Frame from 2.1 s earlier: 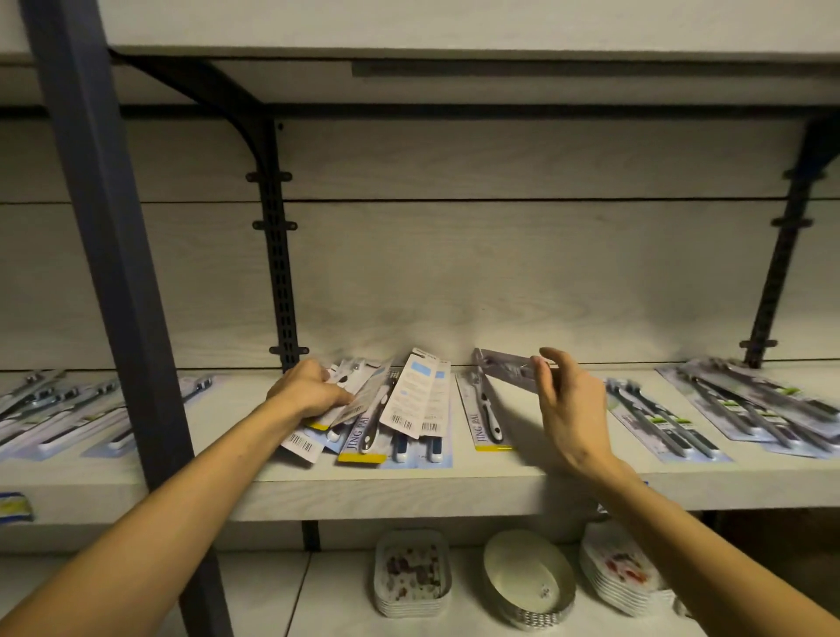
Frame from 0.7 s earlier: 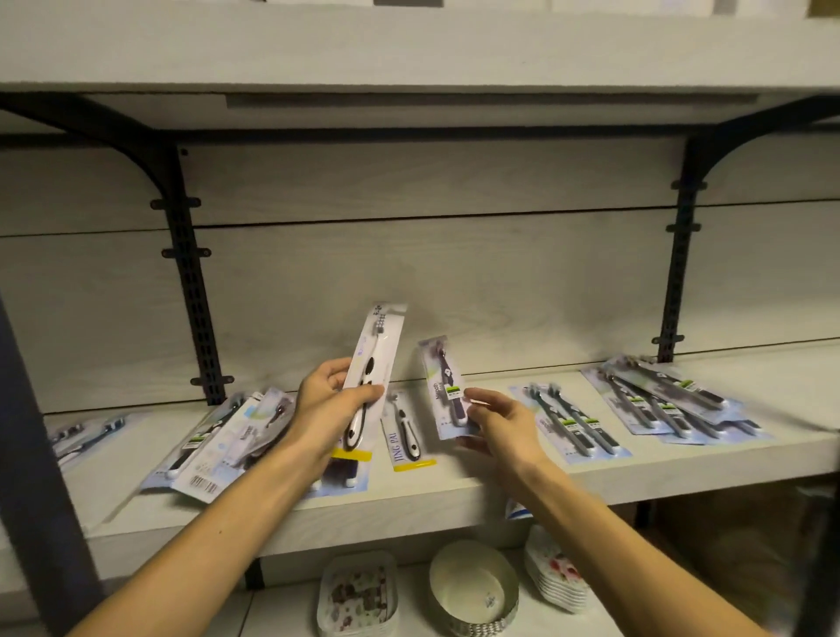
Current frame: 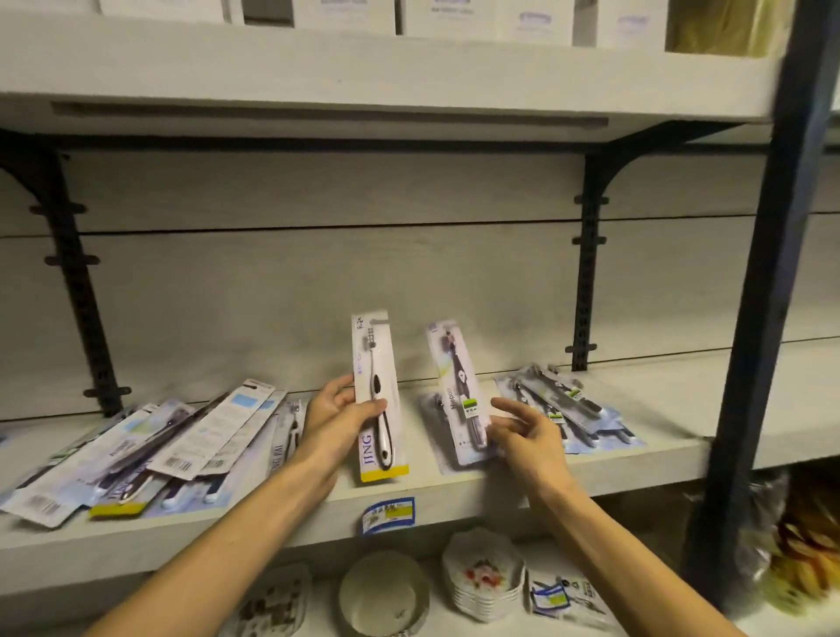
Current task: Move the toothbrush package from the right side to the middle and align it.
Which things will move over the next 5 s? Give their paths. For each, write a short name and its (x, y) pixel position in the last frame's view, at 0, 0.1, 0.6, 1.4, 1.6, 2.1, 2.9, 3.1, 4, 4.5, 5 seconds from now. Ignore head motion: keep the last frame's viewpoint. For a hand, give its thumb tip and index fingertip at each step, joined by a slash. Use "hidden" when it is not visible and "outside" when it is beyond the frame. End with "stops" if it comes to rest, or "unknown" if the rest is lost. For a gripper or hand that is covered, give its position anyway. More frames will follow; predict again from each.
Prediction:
white and yellow JING PAI toothbrush package: (377, 397) (368, 401) (295, 414) outside outside outside outside outside outside outside outside
purple toothbrush package: (459, 391) (454, 380) (399, 374) outside outside outside outside outside outside stops
left hand: (379, 408)/(362, 381) (372, 413)/(356, 386) (290, 450)/(275, 418) outside outside outside outside outside outside outside outside
right hand: (492, 432)/(489, 406) (486, 429)/(486, 401) (411, 447)/(407, 411) outside outside outside outside outside outside outside outside

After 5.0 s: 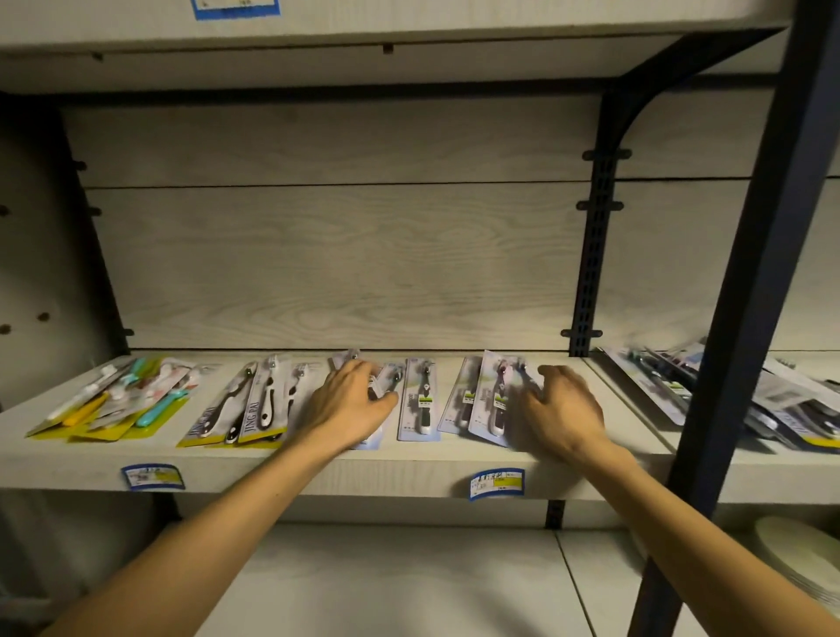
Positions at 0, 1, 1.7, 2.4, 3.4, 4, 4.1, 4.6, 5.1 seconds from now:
dark teal toothbrush package: (529, 381) (548, 373) (515, 336) (567, 409) outside outside outside outside outside
left hand: (392, 389)/(378, 368) (497, 407)/(488, 385) (492, 368)/(492, 368) (565, 416)/(568, 422) outside outside outside outside/(833, 344) (815, 379)/(758, 370)
right hand: (521, 386)/(537, 384) (567, 390)/(561, 387) (553, 397)/(548, 374) (656, 518)/(632, 490) outside outside outside outside outside

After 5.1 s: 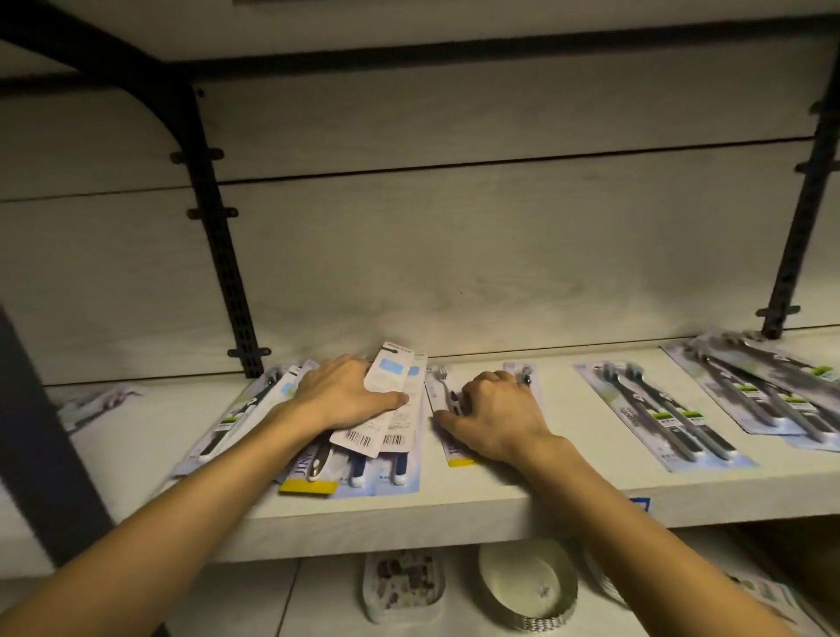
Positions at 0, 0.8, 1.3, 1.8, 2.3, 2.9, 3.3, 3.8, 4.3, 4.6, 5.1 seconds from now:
purple toothbrush package: (374, 398) (379, 367) (357, 383) (209, 479) outside outside outside outside (13, 454) stops
white and yellow JING PAI toothbrush package: (448, 414) (481, 349) (476, 354) (346, 456) outside outside (38, 438) (41, 442) outside outside outside
left hand: (408, 395)/(383, 385) (375, 331)/(379, 329) (351, 340)/(357, 349) (235, 422)/(244, 427) outside outside (3, 418)/outside (14, 415)/(39, 392) outside outside outside
right hand: (440, 411)/(471, 416) (490, 357)/(486, 370) (471, 366)/(485, 343) (363, 474)/(385, 442) outside/(3, 632) outside (58, 407)/(86, 404) (64, 413)/(88, 432) outside outside outside

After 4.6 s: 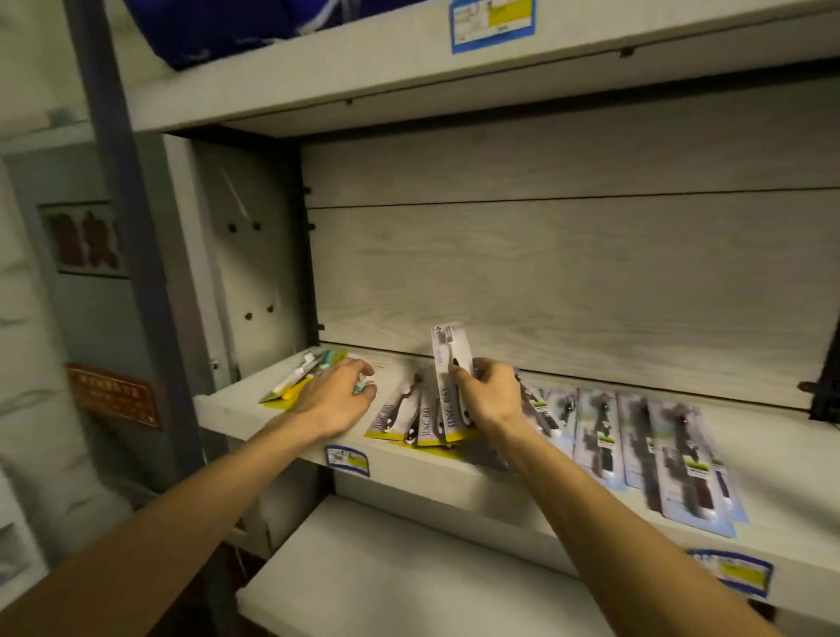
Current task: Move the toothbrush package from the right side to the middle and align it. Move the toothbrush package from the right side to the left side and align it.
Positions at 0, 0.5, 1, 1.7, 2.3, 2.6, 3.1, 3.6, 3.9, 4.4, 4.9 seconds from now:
white and yellow JING PAI toothbrush package: (455, 382) (432, 404) (433, 405) (433, 405) hidden hidden hidden hidden hidden hidden hidden
left hand: (375, 383)/(373, 371) (391, 381)/(397, 376) (378, 376)/(385, 357) (679, 478)/(673, 430) outside outside outside outside outside outside outside
right hand: (450, 365)/(452, 377) (431, 374)/(436, 374) (453, 355)/(447, 346) (811, 540)/(772, 497) outside unknown

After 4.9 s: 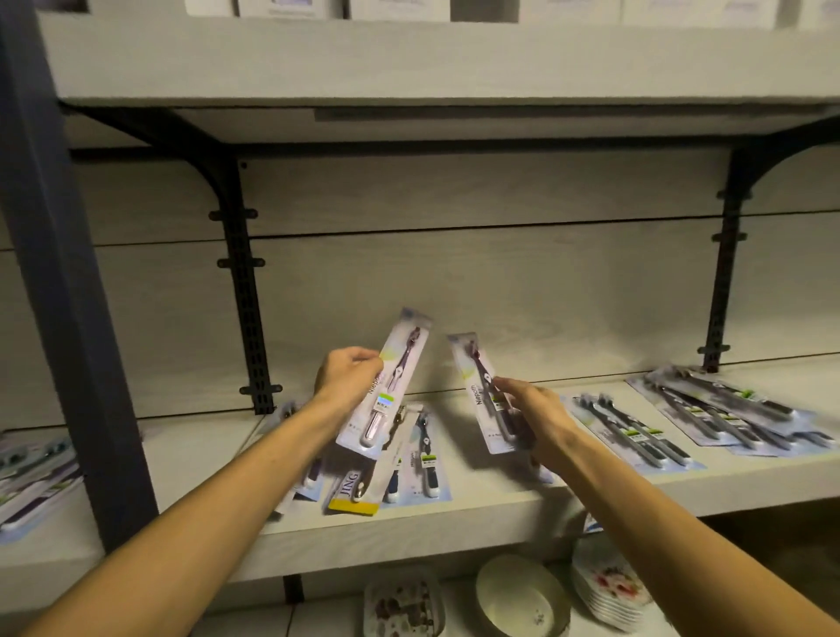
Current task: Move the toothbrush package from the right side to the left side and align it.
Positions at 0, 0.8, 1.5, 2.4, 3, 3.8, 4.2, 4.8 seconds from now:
purple toothbrush package: (386, 382) (542, 402) (310, 475) outside (57, 475) (15, 498) outside outside
purple toothbrush package: (486, 393) (638, 394) (417, 453) (4, 505) (116, 461) (101, 456) (65, 494) (65, 494)
left hand: (382, 368)/(389, 362) (525, 390)/(542, 385) (288, 475)/(305, 455) outside (67, 456)/(105, 450) (10, 470)/(48, 464) outside outside
right hand: (495, 389)/(491, 388) (650, 407)/(644, 376) (426, 498)/(424, 443) outside/(16, 467) (116, 446)/(111, 460) (51, 474)/(73, 467) (1, 496)/(61, 442) outside

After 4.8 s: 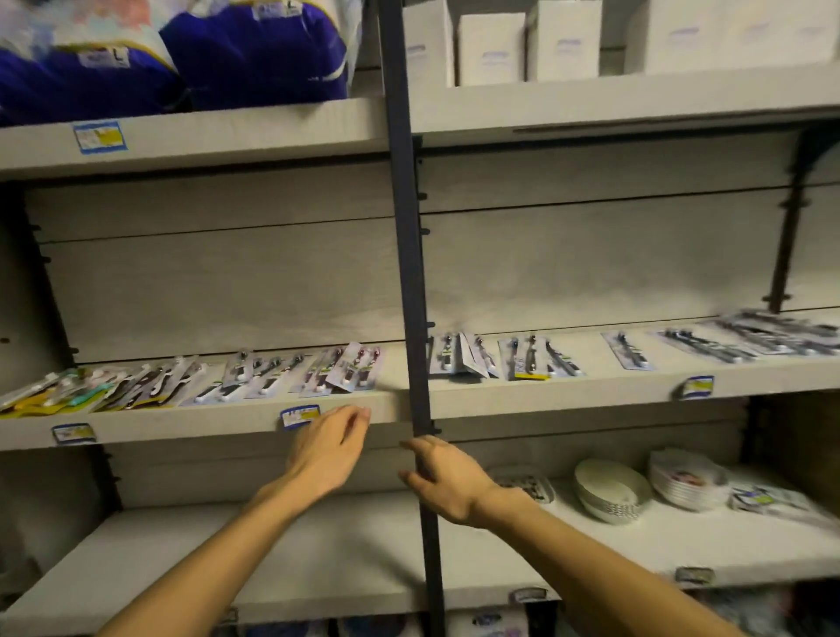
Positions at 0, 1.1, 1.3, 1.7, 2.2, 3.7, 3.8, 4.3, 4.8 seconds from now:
gray-green toothbrush package: (471, 355) (473, 354) (474, 353) (483, 349) (492, 350) (496, 337) (490, 333) (491, 315) (490, 348)
purple toothbrush package: (486, 356) (486, 356) (486, 356) (486, 356) (523, 352) (522, 318) (525, 306) (539, 290) (539, 317)
left hand: (373, 413)/(374, 425) (480, 358)/(462, 361) (478, 356)/(464, 356) (477, 345)/(479, 346) (487, 347)/(484, 346) (504, 349)/(498, 340) (505, 350)/(495, 337) (520, 345)/(504, 339) (495, 371)/(503, 364)
right hand: (409, 470)/(409, 441) (509, 345)/(511, 345) (492, 358)/(505, 356) (506, 359)/(517, 360) (529, 346)/(542, 353) (549, 321)/(545, 312) (552, 316)/(548, 308) (564, 310)/(567, 299) (563, 339)/(569, 324)

